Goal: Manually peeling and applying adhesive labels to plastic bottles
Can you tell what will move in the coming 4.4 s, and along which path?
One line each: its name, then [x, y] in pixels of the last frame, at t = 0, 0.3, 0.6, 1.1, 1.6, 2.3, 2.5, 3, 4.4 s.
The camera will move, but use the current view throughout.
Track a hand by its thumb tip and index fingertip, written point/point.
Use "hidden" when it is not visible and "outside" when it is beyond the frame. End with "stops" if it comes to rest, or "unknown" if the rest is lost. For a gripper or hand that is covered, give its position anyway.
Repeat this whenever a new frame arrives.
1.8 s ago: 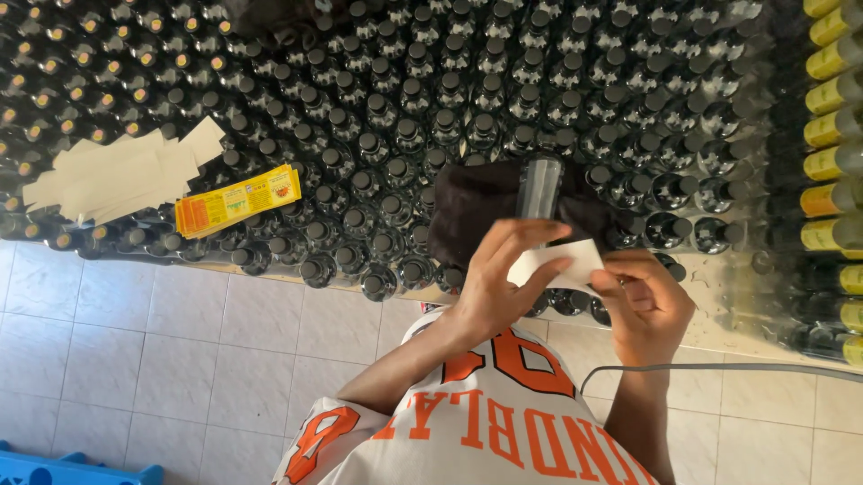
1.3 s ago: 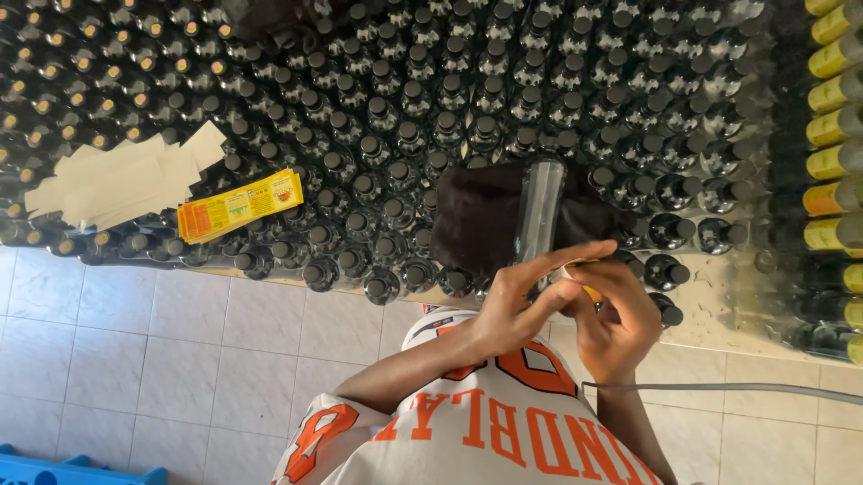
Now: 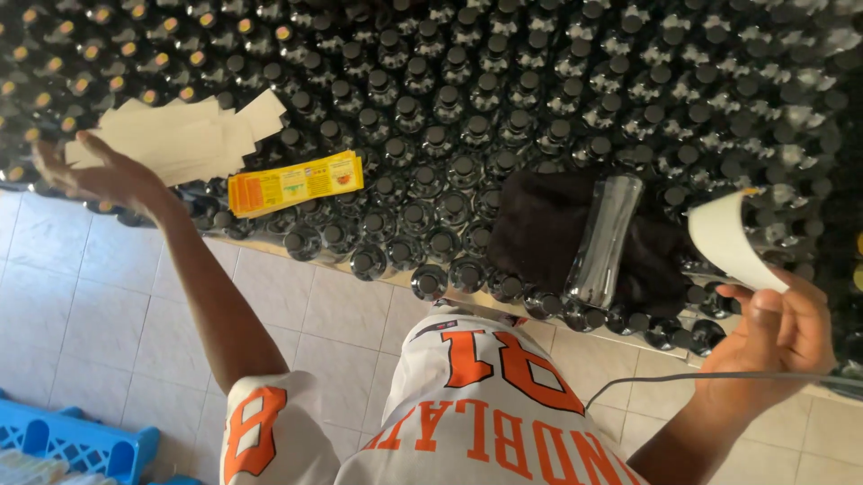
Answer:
yellow adhesive label: [729, 238] [663, 263] [602, 274] [604, 275] [597, 270] [675, 278] [662, 277] [626, 266] [627, 224]
left hand: [71, 124]/[25, 136] [412, 198]/[438, 194] [561, 253]/[569, 233] [567, 257]/[567, 241] [591, 263]/[577, 242] [673, 420]/[670, 388] [640, 317]/[617, 280] [608, 256]/[601, 247] [603, 214]/[595, 200]
right hand: [761, 293]/[767, 279] [697, 290]/[679, 284] [666, 329]/[627, 328] [683, 309]/[690, 275] [682, 292]/[682, 266] [697, 285]/[705, 271] [683, 289]/[686, 273] [646, 269]/[648, 264] [647, 224]/[651, 215]

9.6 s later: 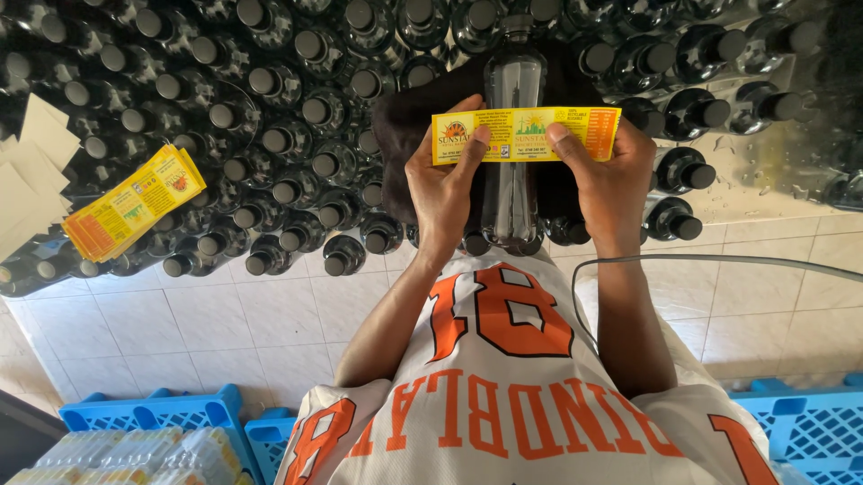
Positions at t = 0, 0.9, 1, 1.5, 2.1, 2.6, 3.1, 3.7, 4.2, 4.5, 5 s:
yellow adhesive label: [525, 135] [548, 173] [568, 198] [617, 194] [614, 261] [584, 275] [584, 275] [574, 260] [553, 241] [569, 227] [585, 226]
clear plastic bottle with black cap: [515, 141] [553, 150] [575, 155] [631, 143] [629, 191] [584, 212] [579, 213] [559, 237] [543, 217] [565, 198] [576, 196]
left hand: [487, 131]/[474, 104] [514, 164]/[501, 111] [518, 185]/[508, 127] [503, 188]/[481, 93] [571, 246]/[576, 211] [554, 255]/[560, 161] [564, 247]/[583, 188] [581, 291]/[538, 110] [602, 244]/[564, 164] [625, 275]/[577, 171] [642, 240]/[597, 139]
right hand: [547, 128]/[562, 128] [571, 201]/[623, 129] [565, 242]/[571, 196] [545, 243]/[553, 187] [528, 222]/[599, 180] [523, 238]/[605, 192] [518, 249]/[591, 212] [532, 308]/[531, 224] [529, 287]/[550, 222] [538, 278]/[573, 212] [547, 256]/[621, 200]

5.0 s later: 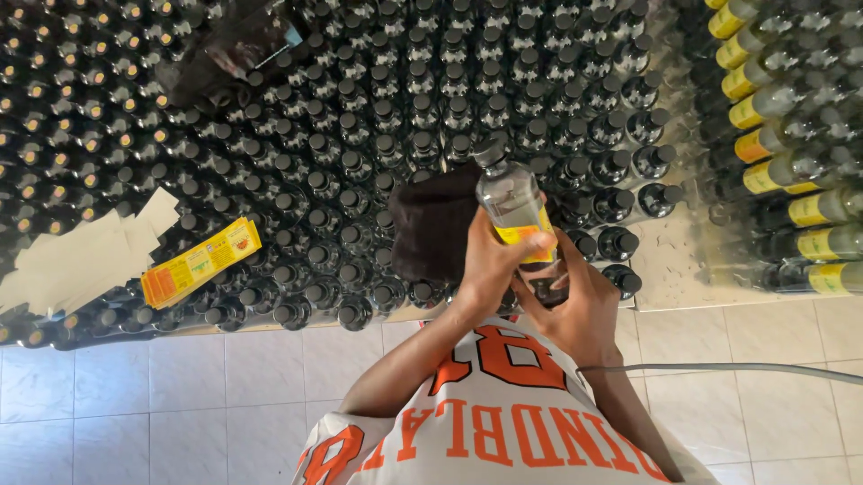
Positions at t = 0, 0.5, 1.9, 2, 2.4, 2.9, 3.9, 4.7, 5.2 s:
yellow adhesive label: [526, 240] [528, 233] [613, 259] [646, 282] [781, 297] [814, 206] [813, 191] hidden hidden
clear plastic bottle with black cap: [519, 224] [523, 225] [627, 242] [679, 275] [808, 301] [823, 206] [825, 190] hidden hidden
clear plastic bottle with black cap: [659, 199] [659, 199] [659, 199] [659, 199] [659, 199] [659, 199] [659, 199] [660, 212] [476, 219]
left hand: [561, 243]/[530, 195] [565, 249]/[540, 201] [628, 292]/[597, 227] [644, 312]/[655, 247] [750, 332]/[774, 254] [604, 257]/[587, 212] [567, 247]/[524, 200] [452, 215]/[440, 171] [431, 221]/[404, 182]
right hand: [512, 281]/[553, 233] [521, 277]/[562, 237] [679, 286]/[678, 275] [762, 297]/[784, 253] outside [831, 201]/[844, 197] [663, 227]/[711, 171] [677, 205]/[744, 170] [473, 186]/[488, 162]

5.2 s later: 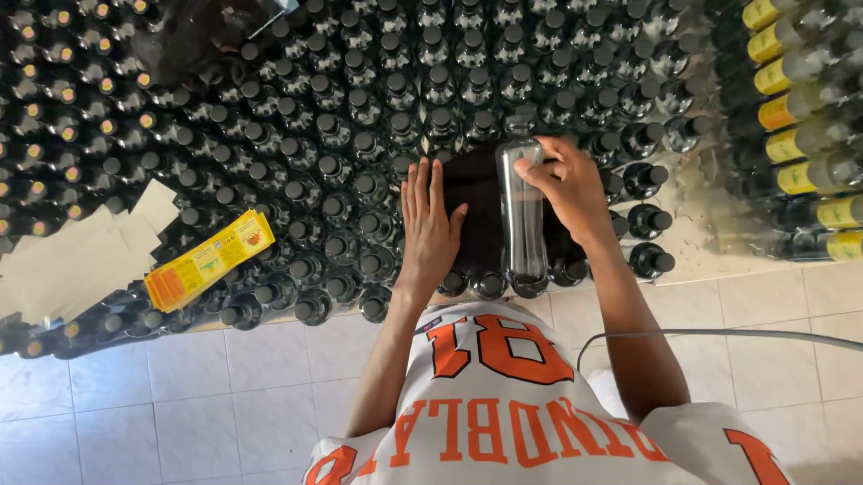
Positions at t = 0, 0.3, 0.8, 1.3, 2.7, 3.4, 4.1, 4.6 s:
clear plastic bottle with black cap: [522, 202] [518, 203] [519, 204] [517, 206] [519, 206] [524, 222] [519, 201] [519, 201]
black cloth: [491, 210] [491, 210] [491, 210] [491, 210] [518, 204] [500, 187] [518, 208] [524, 210]
left hand: [469, 204]/[439, 163] [457, 210]/[422, 176] [451, 216]/[410, 188] [451, 215]/[405, 192] [446, 185]/[436, 175] [526, 176]/[514, 165] [410, 207]/[407, 192] [259, 255]/[240, 234]
right hand: [521, 166]/[534, 139] [512, 164]/[530, 138] [484, 183]/[526, 131] [507, 183]/[545, 136] [589, 179]/[606, 177] [529, 164]/[528, 151] [629, 183]/[621, 164] [621, 177]/[631, 179]

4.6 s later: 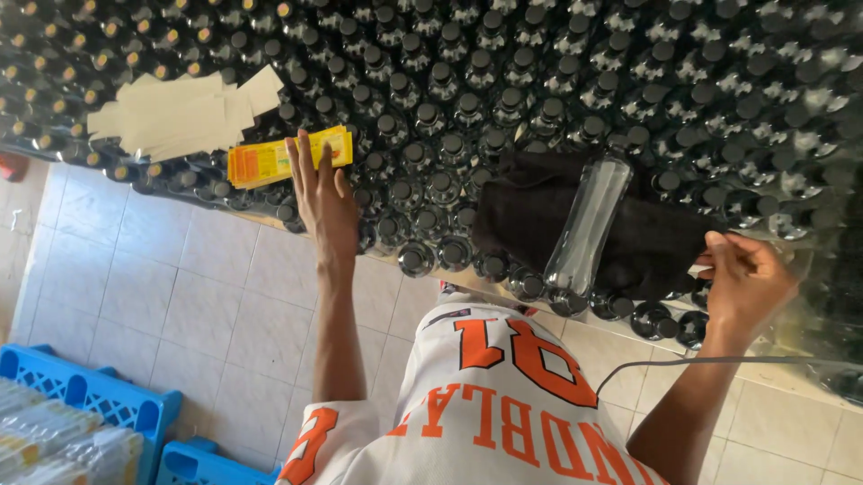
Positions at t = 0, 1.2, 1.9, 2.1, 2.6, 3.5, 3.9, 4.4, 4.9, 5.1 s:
yellow adhesive label: [290, 156] [661, 256] [668, 296] [678, 300] [659, 290] [682, 282] [612, 276] [704, 233] [669, 235] [701, 248]
white label backing strip: hidden [667, 258] [677, 294] [681, 299] [672, 290] [680, 280] [590, 252] [301, 135] [152, 108] [152, 108]
left hand: [335, 169]/[327, 143] [631, 257]/[621, 226] [663, 287]/[662, 277] [652, 292]/[653, 279] [666, 275]/[676, 261] [666, 290]/[702, 268] [549, 202]/[583, 214] [233, 133]/[243, 110] [69, 93]/[49, 95] [206, 115]/[216, 92]
right hand: [711, 232]/[721, 238] [637, 262]/[685, 232] [670, 288]/[679, 277] [696, 288]/[707, 287] [765, 332]/[757, 300] [654, 291]/[655, 284] [644, 283]/[640, 273] [782, 275]/[778, 285] [771, 296]/[781, 284] [742, 299]/[770, 279]

